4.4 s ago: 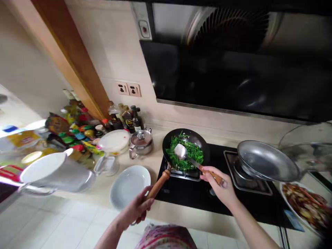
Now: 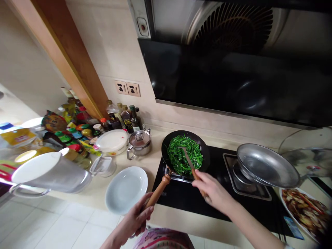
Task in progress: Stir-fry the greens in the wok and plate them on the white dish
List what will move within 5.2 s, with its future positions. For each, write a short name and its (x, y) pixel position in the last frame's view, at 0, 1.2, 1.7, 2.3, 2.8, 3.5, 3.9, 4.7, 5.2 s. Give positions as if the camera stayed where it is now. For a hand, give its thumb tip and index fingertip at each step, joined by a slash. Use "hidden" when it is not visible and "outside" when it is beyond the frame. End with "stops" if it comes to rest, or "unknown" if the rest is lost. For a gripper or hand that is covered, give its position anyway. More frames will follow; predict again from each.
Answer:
metal spatula with wooden handle: (192, 168) (216, 176) (212, 177) (216, 178) (207, 178) (206, 172) (216, 174) (203, 186) (205, 174)
right hand: (212, 195)/(197, 191) (226, 197)/(220, 190) (221, 190)/(217, 184) (222, 195)/(219, 188) (218, 191)/(215, 187) (213, 191)/(209, 186) (224, 191)/(220, 185) (215, 212)/(207, 203) (215, 189)/(207, 184)

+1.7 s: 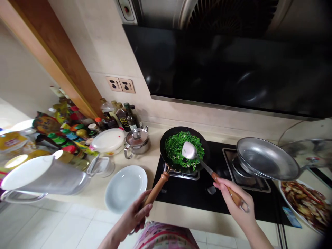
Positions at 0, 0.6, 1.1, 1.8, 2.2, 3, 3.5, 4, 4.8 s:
metal spatula with wooden handle: (211, 172) (214, 173) (205, 173) (204, 167) (214, 169) (202, 182) (203, 169) (190, 168) (206, 148)
right hand: (219, 185)/(216, 179) (221, 190)/(218, 183) (217, 186)/(214, 182) (212, 186)/(208, 182) (223, 186)/(219, 180) (214, 207)/(206, 199) (214, 184)/(206, 180) (207, 192)/(197, 191) (209, 146)/(206, 147)

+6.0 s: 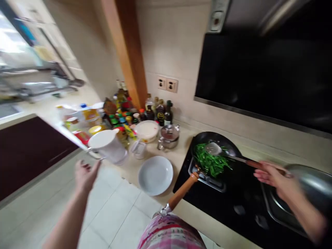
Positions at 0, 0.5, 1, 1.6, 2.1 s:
metal spatula with wooden handle: hidden (259, 183) (263, 184) (267, 182) (256, 163)
clear pitcher with white lid: (108, 146) (122, 147) (140, 149) (187, 153) (185, 144)

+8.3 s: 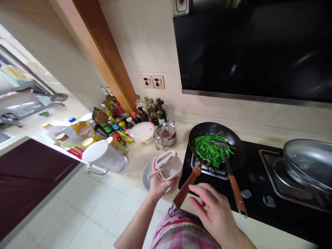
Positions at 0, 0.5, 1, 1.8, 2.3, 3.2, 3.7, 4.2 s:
small clear seasoning box: (169, 166) (178, 167) (188, 168) (189, 170) (189, 170) (181, 166) (175, 166) (173, 170)
small white plastic spoon: (155, 174) (177, 181) (187, 175) (207, 173) (208, 170) (229, 146) (239, 150) (231, 140)
right hand: (194, 198)/(189, 189) (176, 187)/(177, 187) (184, 183)/(181, 178) (208, 172)/(209, 180) (211, 168)/(211, 175) (236, 143)/(236, 148) (245, 147)/(245, 151) (234, 138)/(233, 144)

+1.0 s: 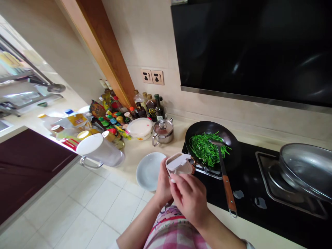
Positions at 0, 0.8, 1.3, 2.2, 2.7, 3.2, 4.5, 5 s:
small clear seasoning box: (179, 165) (180, 168) (180, 168) (173, 163) (168, 163) (165, 167) (149, 165) (139, 155)
small white plastic spoon: (175, 173) (198, 172) (199, 169) (223, 146) (233, 150) (226, 140) (156, 165) (145, 150)
left hand: (181, 174)/(172, 159) (187, 178)/(173, 158) (189, 178)/(174, 157) (178, 171)/(165, 156) (174, 171)/(160, 157) (171, 174)/(156, 159) (159, 173)/(147, 158) unknown
right hand: (174, 181)/(171, 175) (199, 171)/(200, 179) (203, 167)/(203, 173) (231, 143)/(230, 148) (239, 148)/(239, 152) (228, 138)/(228, 144) (162, 168)/(167, 171) (249, 196)/(239, 179)

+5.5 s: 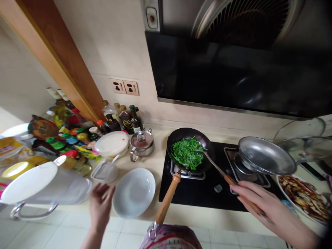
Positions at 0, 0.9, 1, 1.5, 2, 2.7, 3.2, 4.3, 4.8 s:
metal spatula with wooden handle: (223, 174) (209, 169) (213, 187) (208, 163) (224, 158) (211, 149) (215, 179) (212, 141) (223, 171)
leafy greens: (186, 153) (188, 150) (189, 151) (188, 151) (186, 153) (183, 151) (189, 161) (185, 152) (190, 160)
left hand: (124, 185)/(116, 181) (176, 207)/(169, 198) (176, 207)/(169, 198) (176, 208)/(169, 199) (176, 208)/(172, 200) (175, 207)/(170, 199) (175, 207)/(170, 199) (174, 205)/(168, 196) (174, 205)/(166, 197)
right hand: (243, 202)/(229, 189) (227, 197)/(213, 189) (230, 202)/(215, 194) (219, 183)/(211, 178) (231, 162)/(227, 158) (222, 150)/(218, 148) (235, 209)/(220, 201) (225, 139)/(222, 138) (252, 193)/(239, 189)

